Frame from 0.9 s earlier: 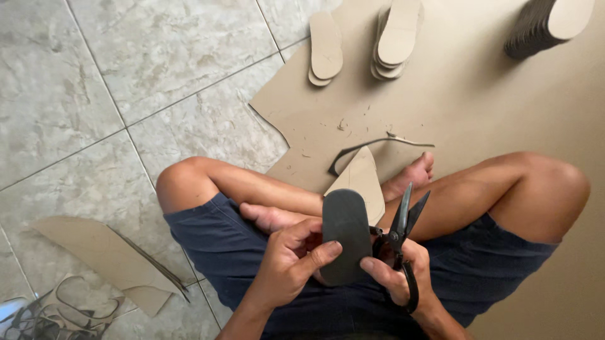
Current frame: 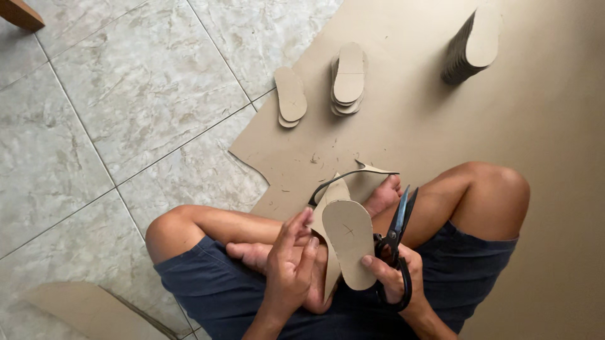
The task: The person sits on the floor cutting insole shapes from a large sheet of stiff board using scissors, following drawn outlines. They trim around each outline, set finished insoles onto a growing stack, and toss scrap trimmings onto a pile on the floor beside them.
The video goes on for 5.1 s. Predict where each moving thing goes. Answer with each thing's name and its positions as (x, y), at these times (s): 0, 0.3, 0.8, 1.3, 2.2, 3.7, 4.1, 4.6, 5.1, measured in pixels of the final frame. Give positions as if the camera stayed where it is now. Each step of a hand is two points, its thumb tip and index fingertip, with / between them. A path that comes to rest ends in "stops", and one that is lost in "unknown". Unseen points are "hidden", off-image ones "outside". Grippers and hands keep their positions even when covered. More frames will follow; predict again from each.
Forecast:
black-handled scissors: (392, 240) (394, 231) (501, 196) (335, 140) (370, 177) (349, 268) (350, 276) (350, 282) (349, 283)
cut insole with X mark: (351, 244) (352, 235) (412, 164) (274, 95) stops
board piece with drawn insole outline: (326, 212) (326, 212) (326, 212) (326, 212) (338, 228) (294, 292) (296, 296) (293, 306) (290, 317)
left hand: (315, 242)/(311, 213) (319, 227)/(321, 211) (320, 220)/(324, 209) (318, 219)/(322, 208) (331, 218)/(319, 196) (304, 268)/(310, 256) (299, 270)/(308, 256) (299, 276)/(313, 261) (301, 283)/(318, 268)
right hand: (366, 258)/(364, 250) (367, 250)/(366, 243) (424, 215)/(437, 201) (318, 148)/(341, 154) (360, 189)/(362, 190) (333, 297)/(330, 264) (332, 301)/(336, 283) (338, 297)/(339, 286) (340, 306)/(342, 294)

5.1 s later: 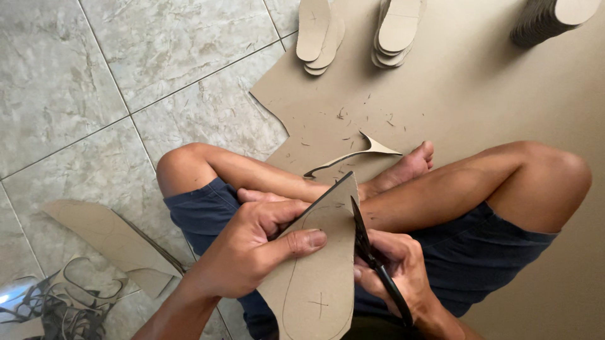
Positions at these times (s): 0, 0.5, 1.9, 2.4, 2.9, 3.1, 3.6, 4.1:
black-handled scissors: (365, 248) (365, 250) (366, 228) (365, 232) (365, 241) (366, 242) (360, 246) (355, 245)
board piece with drawn insole outline: (319, 277) (308, 283) (280, 233) (267, 227) (259, 225) (264, 225) (257, 205) (257, 193)
left hand: (320, 240)/(339, 228) (316, 248)/(331, 239) (320, 219)/(334, 223) (309, 219)/(316, 228) (305, 227)/(312, 230) (307, 229)/(314, 231) (300, 225)/(301, 222) (295, 224)/(295, 214)
right hand: (353, 269)/(356, 258) (352, 280)/(350, 259) (360, 256)/(349, 227) (361, 270)/(346, 234) (361, 281)/(347, 238) (368, 286)/(350, 241) (365, 287)/(340, 243) (367, 294)/(342, 254)

